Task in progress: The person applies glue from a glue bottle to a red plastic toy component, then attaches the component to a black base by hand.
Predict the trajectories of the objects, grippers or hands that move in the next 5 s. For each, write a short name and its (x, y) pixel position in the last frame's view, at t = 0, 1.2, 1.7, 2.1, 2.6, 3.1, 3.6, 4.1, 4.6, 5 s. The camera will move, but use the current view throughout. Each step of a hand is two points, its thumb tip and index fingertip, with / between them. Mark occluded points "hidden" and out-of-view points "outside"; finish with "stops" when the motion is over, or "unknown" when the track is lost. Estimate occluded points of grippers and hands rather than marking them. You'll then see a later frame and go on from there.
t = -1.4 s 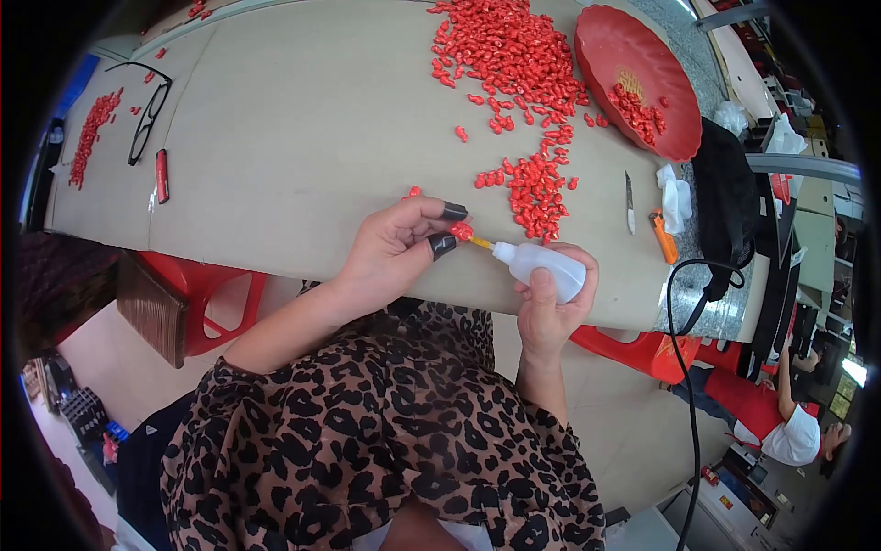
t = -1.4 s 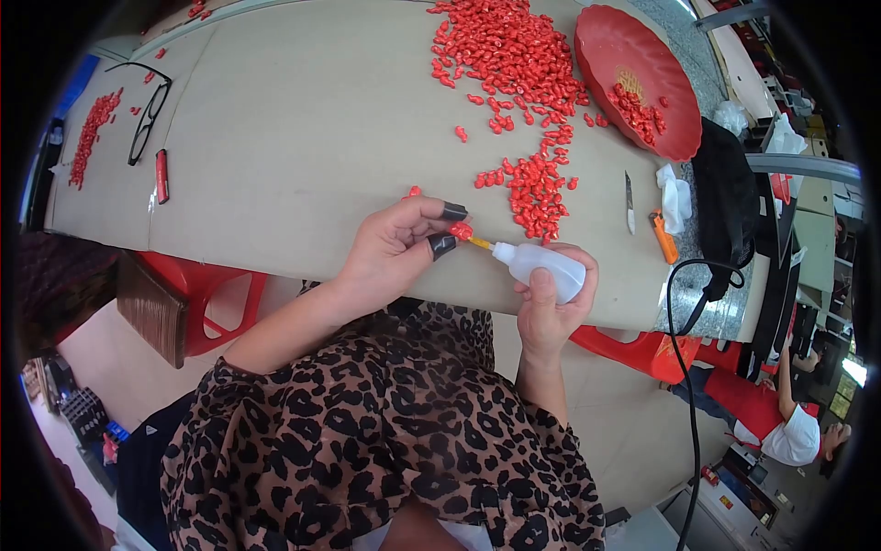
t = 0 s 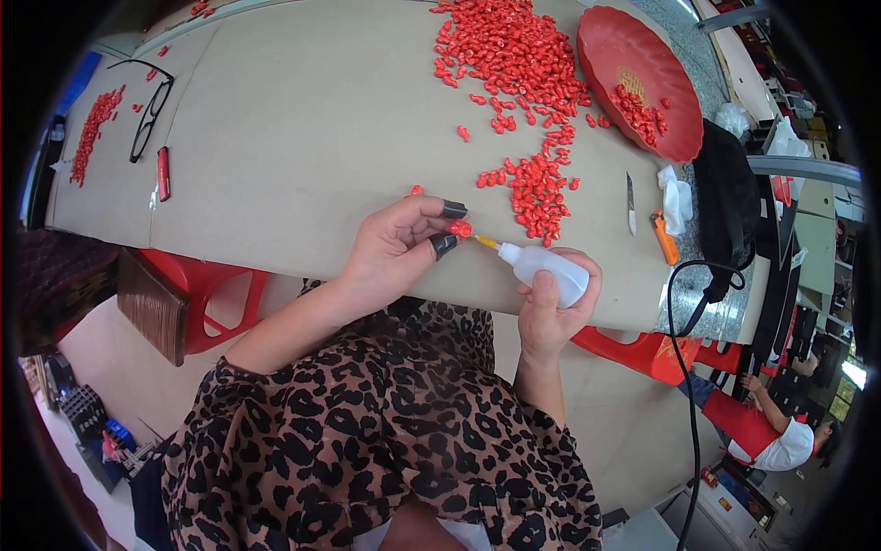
white glue bottle with yellow nozzle: (548, 271) (617, 252) stops
small red plastic toy assembly: hidden (469, 247) (476, 251) (479, 255) (482, 249) (465, 247) (474, 260) (481, 259) (480, 268) (481, 268)
small red plastic piece: hidden (547, 242) (543, 234) (529, 269) (514, 256) (502, 240) (506, 252) (502, 263) (489, 270) (487, 270)
right hand: (547, 274)/(570, 257) (604, 265)/(635, 263) (549, 242)/(557, 241) (542, 263)/(542, 258) (542, 252)/(541, 241) (527, 236)/(525, 230) (521, 255)/(522, 245) (516, 271)/(508, 265) (506, 278)/(500, 271) (506, 279)/(500, 271)

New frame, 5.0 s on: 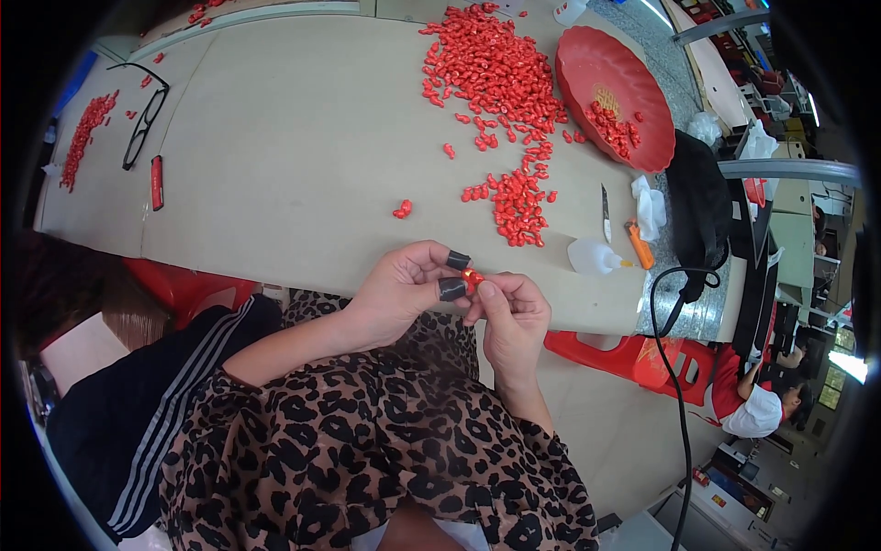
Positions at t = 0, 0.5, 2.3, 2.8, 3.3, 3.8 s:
small red plastic toy assembly: (468, 278) (468, 280) (450, 285) (451, 287) (456, 276) (454, 275)
left hand: (461, 286)/(468, 272) (461, 289)/(468, 275) (426, 286)/(429, 288) (425, 291)/(426, 293) (417, 282)/(432, 284) (434, 283)/(448, 272)
right hand: (492, 288)/(485, 280) (489, 290)/(485, 282) (465, 293)/(466, 285) (462, 298)/(466, 289) (462, 294)/(468, 281) (466, 287)/(466, 278)

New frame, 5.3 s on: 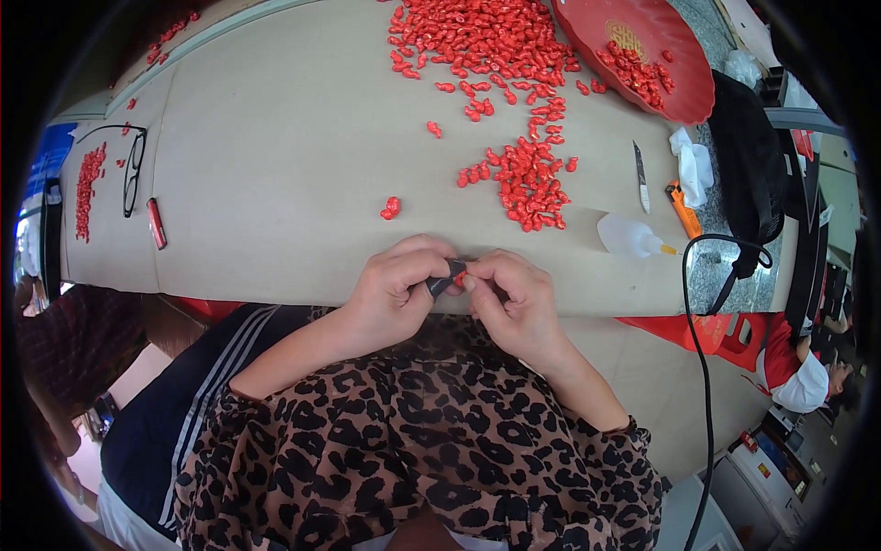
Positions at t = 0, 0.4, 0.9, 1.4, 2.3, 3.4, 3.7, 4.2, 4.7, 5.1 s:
small red plastic toy assembly: (460, 278) (462, 273) (461, 278) (460, 285) (457, 287) (478, 277) (476, 265) (475, 269) (476, 269) (464, 266)
left hand: (429, 283)/(456, 279) (436, 277)/(453, 274) (446, 279)/(455, 280) (437, 290)/(455, 285) (436, 293)/(451, 288) (461, 283)/(461, 282) (457, 274)/(469, 269) (462, 273)/(461, 273) (458, 273)/(465, 273) (442, 270)/(457, 267)
right hand: (474, 285)/(468, 279) (476, 283)/(469, 274) (476, 286)/(472, 275) (476, 290)/(472, 278) (474, 293)/(472, 284) (498, 278)/(492, 270) (497, 269)/(493, 262) (494, 272)/(493, 263) (495, 268)/(495, 267) (484, 270)/(482, 265)

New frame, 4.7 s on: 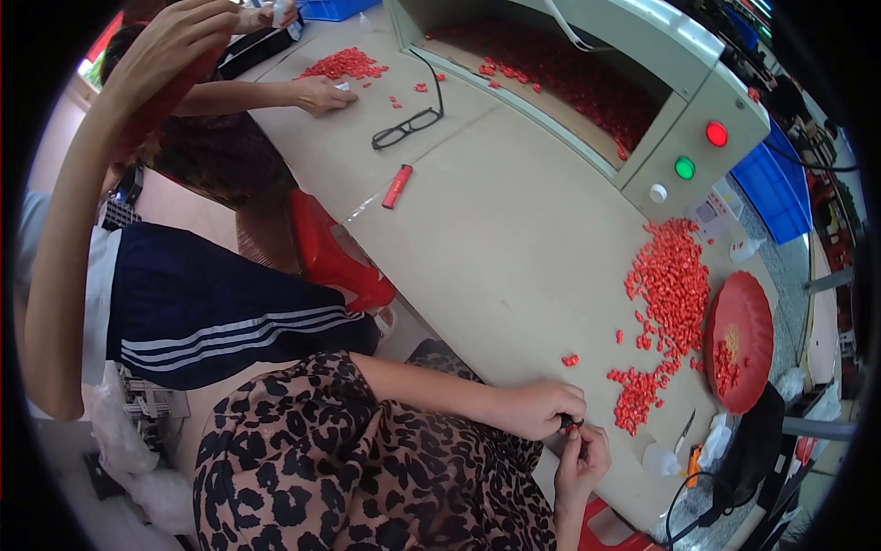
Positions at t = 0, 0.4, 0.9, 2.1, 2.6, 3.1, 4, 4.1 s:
left hand: (560, 422)/(568, 425) (553, 414)/(566, 418) (565, 421)/(576, 419) (567, 420)/(584, 409) (564, 417)/(580, 413) (566, 417)/(578, 415) (558, 417)/(572, 421) (559, 417)/(573, 420)

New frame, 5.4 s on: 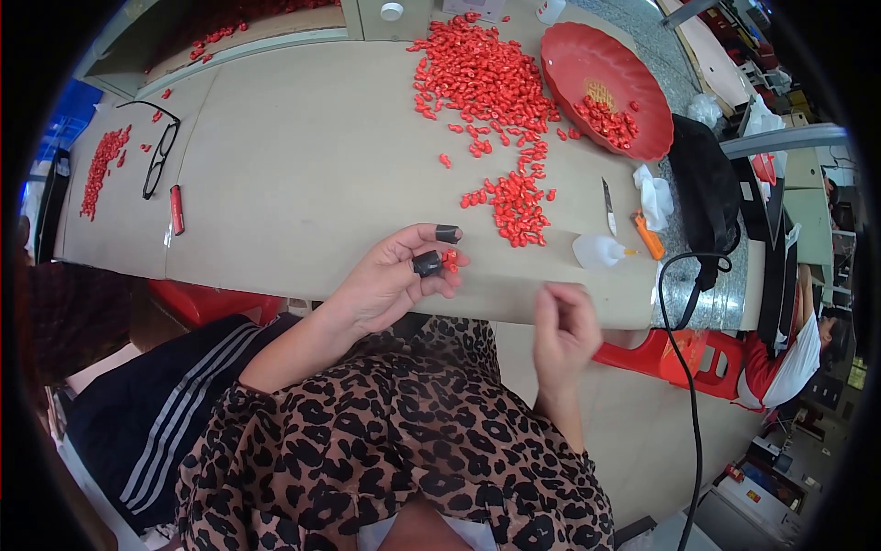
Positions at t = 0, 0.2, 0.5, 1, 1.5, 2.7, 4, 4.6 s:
white glue bottle with yellow nozzle: (597, 251) (597, 251) (597, 251) (597, 251) (597, 251) (597, 251) (536, 262) (545, 263)
small red plastic toy assembly: (450, 260) (457, 270) (461, 277) (470, 278) (471, 280) (480, 267) (444, 254) (445, 257)
left hand: (436, 259)/(453, 239) (445, 274)/(458, 246) (437, 285)/(457, 268) (449, 290)/(465, 268) (443, 285)/(461, 270) (460, 273)/(467, 251) (437, 268)/(442, 250) (438, 269)/(445, 250)
right hand: (545, 301)/(555, 289) (477, 296)/(480, 283) (466, 288)/(468, 275) (478, 288)/(476, 271) (483, 290)/(481, 275) (495, 282)/(499, 268) (543, 278)/(551, 243) (569, 265)/(559, 244)

